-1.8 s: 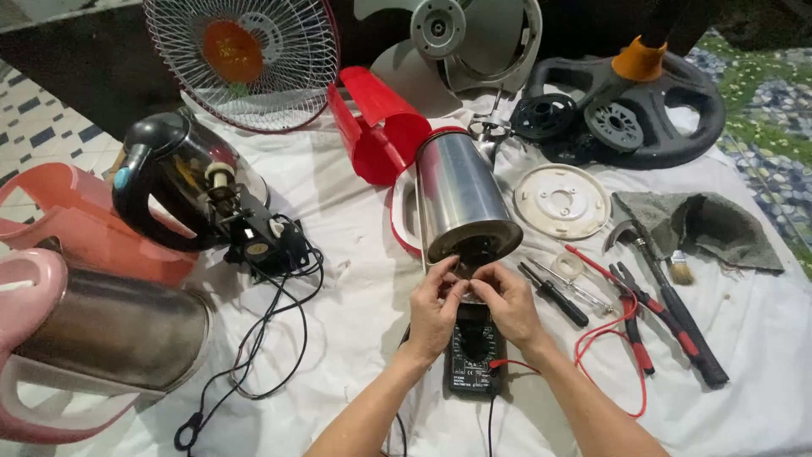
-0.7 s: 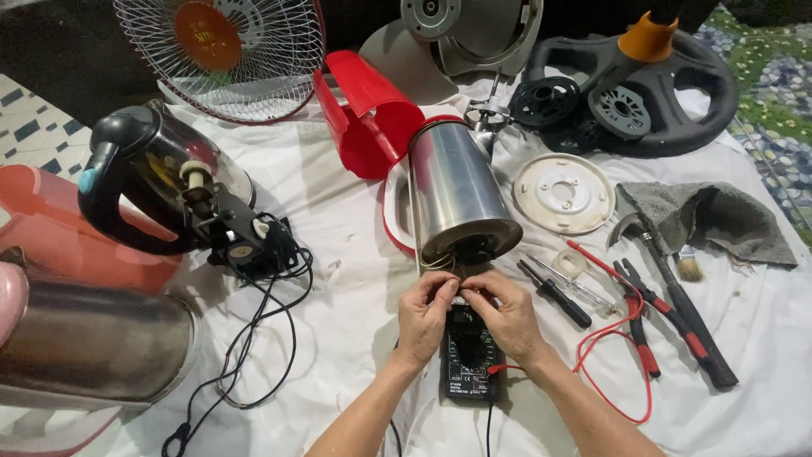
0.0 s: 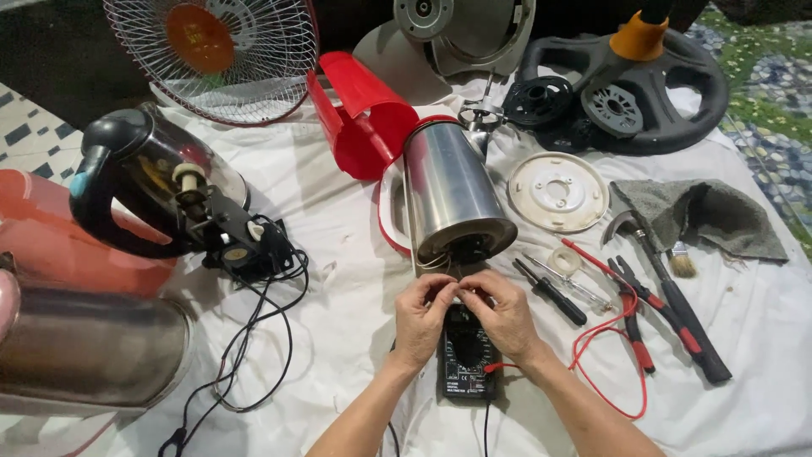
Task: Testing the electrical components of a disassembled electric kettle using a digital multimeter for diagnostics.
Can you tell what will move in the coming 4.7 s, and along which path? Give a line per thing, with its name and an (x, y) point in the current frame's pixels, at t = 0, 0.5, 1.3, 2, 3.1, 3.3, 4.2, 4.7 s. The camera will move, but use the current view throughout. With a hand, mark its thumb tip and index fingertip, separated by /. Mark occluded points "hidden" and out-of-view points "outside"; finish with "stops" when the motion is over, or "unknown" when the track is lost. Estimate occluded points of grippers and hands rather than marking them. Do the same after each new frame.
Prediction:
left hand: (455, 280)/(455, 279) (456, 286)/(457, 283) (454, 288)/(453, 287) (432, 279)/(431, 278) (452, 286)/(454, 286) (450, 286)/(451, 286) (444, 280)/(444, 282) (445, 281)/(447, 283)
right hand: (459, 290)/(457, 285) (463, 290)/(462, 286) (462, 289)/(462, 287) (470, 277)/(465, 274) (463, 286)/(463, 289) (464, 286)/(463, 289) (459, 289)/(456, 286) (456, 289)/(456, 285)

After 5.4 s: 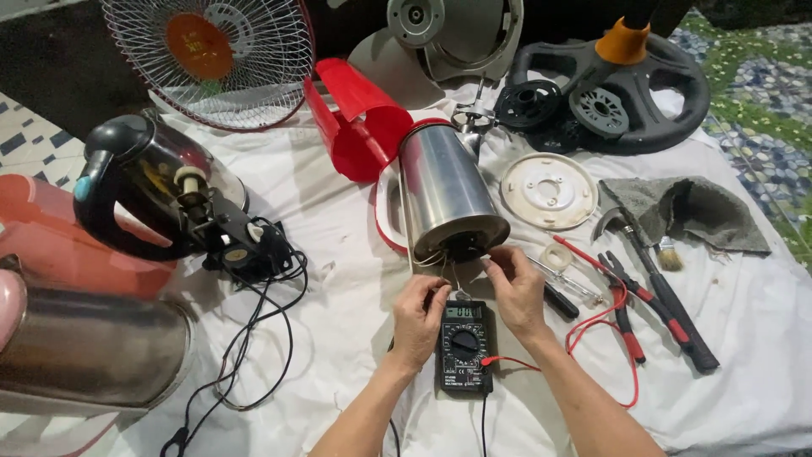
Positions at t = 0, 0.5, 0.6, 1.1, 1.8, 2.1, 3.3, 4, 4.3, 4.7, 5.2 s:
right hand: (484, 259)/(487, 252) (490, 254)/(489, 252) (487, 250)/(489, 247) (473, 239)/(476, 240) (455, 293)/(452, 286) (460, 287)/(459, 284) (460, 281)/(458, 280) (584, 260)/(585, 257) (581, 273)/(578, 270) (621, 313)/(617, 308) (632, 292)/(633, 285)

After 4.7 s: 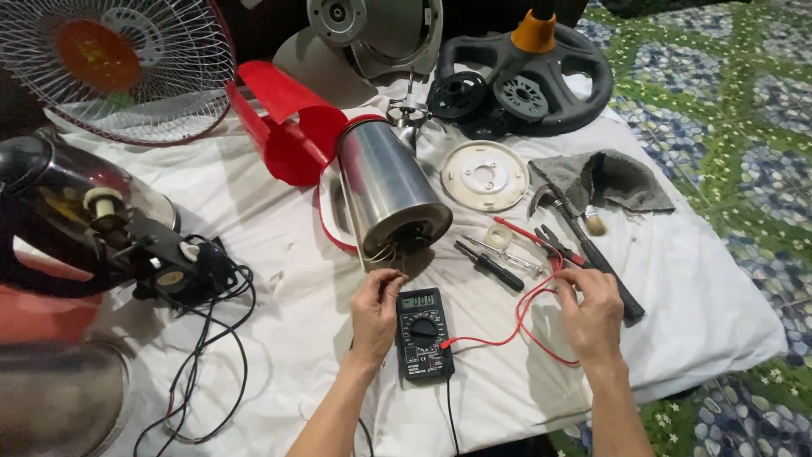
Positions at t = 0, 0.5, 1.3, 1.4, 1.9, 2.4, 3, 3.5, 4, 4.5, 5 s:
red and black pliers: (560, 259) (564, 266) (597, 251) (579, 253) (598, 254) (445, 276) (448, 281) (451, 281) (446, 276) (449, 282) (455, 279)
red multimeter probe with lead: (520, 232) (520, 232) (559, 223) (542, 229) (510, 229) stops
right hand: (561, 279)/(557, 276) (569, 259)/(569, 253) (603, 265)/(603, 262) (584, 271)/(584, 268) (601, 280)/(596, 264) (461, 300)/(454, 290) (460, 294)/(458, 292) (462, 291)/(464, 292) (457, 280)/(459, 279) (464, 297)/(457, 290) (467, 290)/(466, 289)

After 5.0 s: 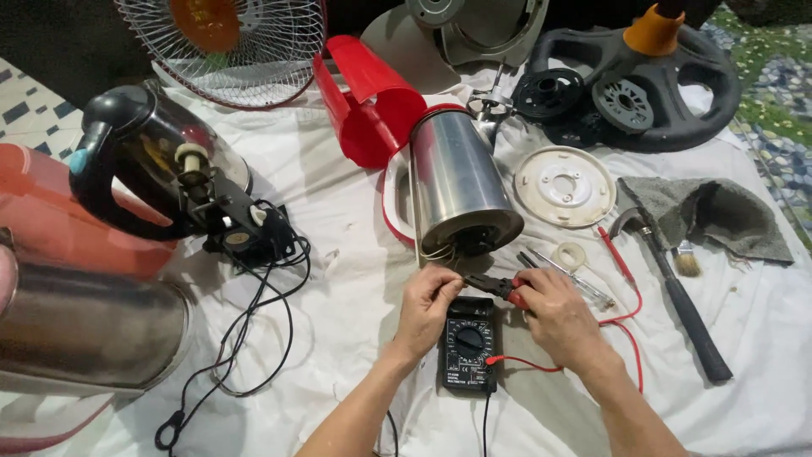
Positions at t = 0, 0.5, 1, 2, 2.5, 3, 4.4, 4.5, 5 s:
red and black pliers: (513, 292) (621, 258) (612, 259) stops
left hand: (458, 279)/(462, 284) (449, 274)/(453, 270) (448, 276)/(452, 273) (458, 271)/(460, 269) (456, 266)/(451, 246) (455, 270)/(457, 257) (457, 273)/(457, 270) (455, 272)/(455, 268) (458, 271)/(456, 254)
right hand: (522, 304)/(521, 303) (621, 277)/(632, 270) (612, 277)/(615, 269) (528, 270)/(527, 263) (461, 268)/(458, 260) (466, 268)/(457, 267) (470, 265)/(460, 260) (462, 276)/(458, 263) (466, 271)/(461, 267)

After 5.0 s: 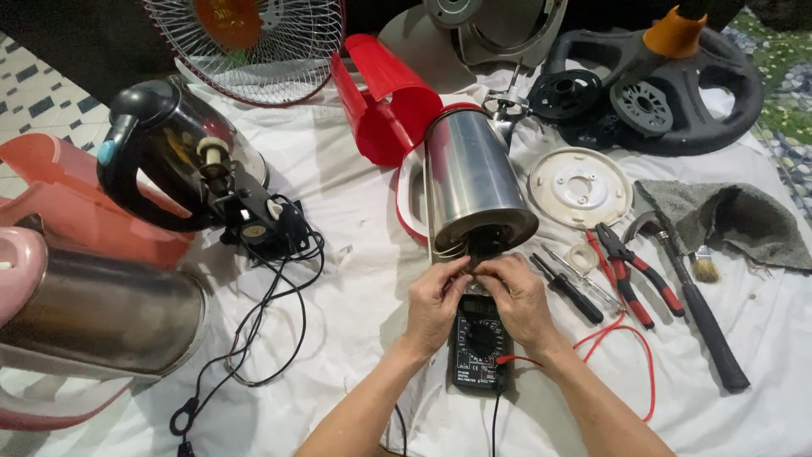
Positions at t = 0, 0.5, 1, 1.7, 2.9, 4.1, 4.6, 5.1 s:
left hand: (472, 273)/(471, 256) (471, 277)/(470, 259) (474, 278)/(470, 260) (462, 271)/(466, 263) (461, 268)/(467, 267) (425, 250)/(426, 249) (482, 279)/(477, 272) (473, 273)/(472, 265)

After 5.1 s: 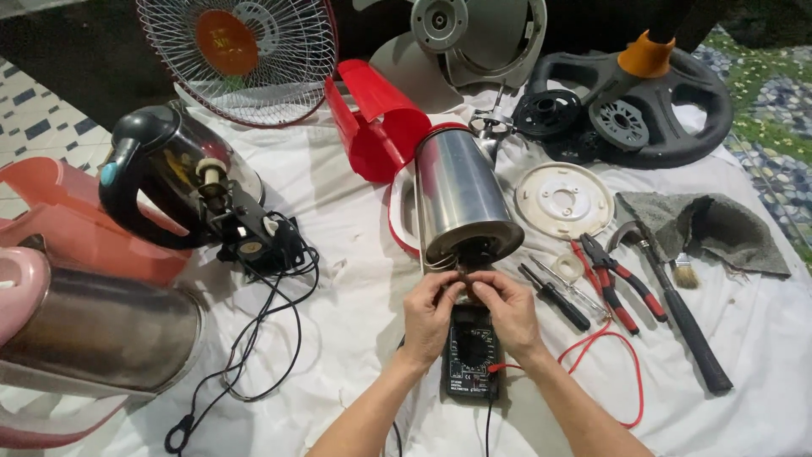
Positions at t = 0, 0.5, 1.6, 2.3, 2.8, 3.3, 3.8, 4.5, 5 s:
left hand: (462, 282)/(460, 275) (458, 285)/(459, 285) (466, 291)/(469, 297) (465, 294)/(464, 299) (467, 295)/(465, 298) (460, 284)/(452, 266) (449, 280)/(451, 279) stops
right hand: (472, 282)/(468, 274) (479, 279)/(475, 273) (469, 287)/(465, 285) (470, 286)/(471, 293) (471, 288)/(472, 291) (464, 293)/(460, 285) (456, 293)/(461, 286) (461, 287)/(458, 285) (464, 286)/(461, 285)

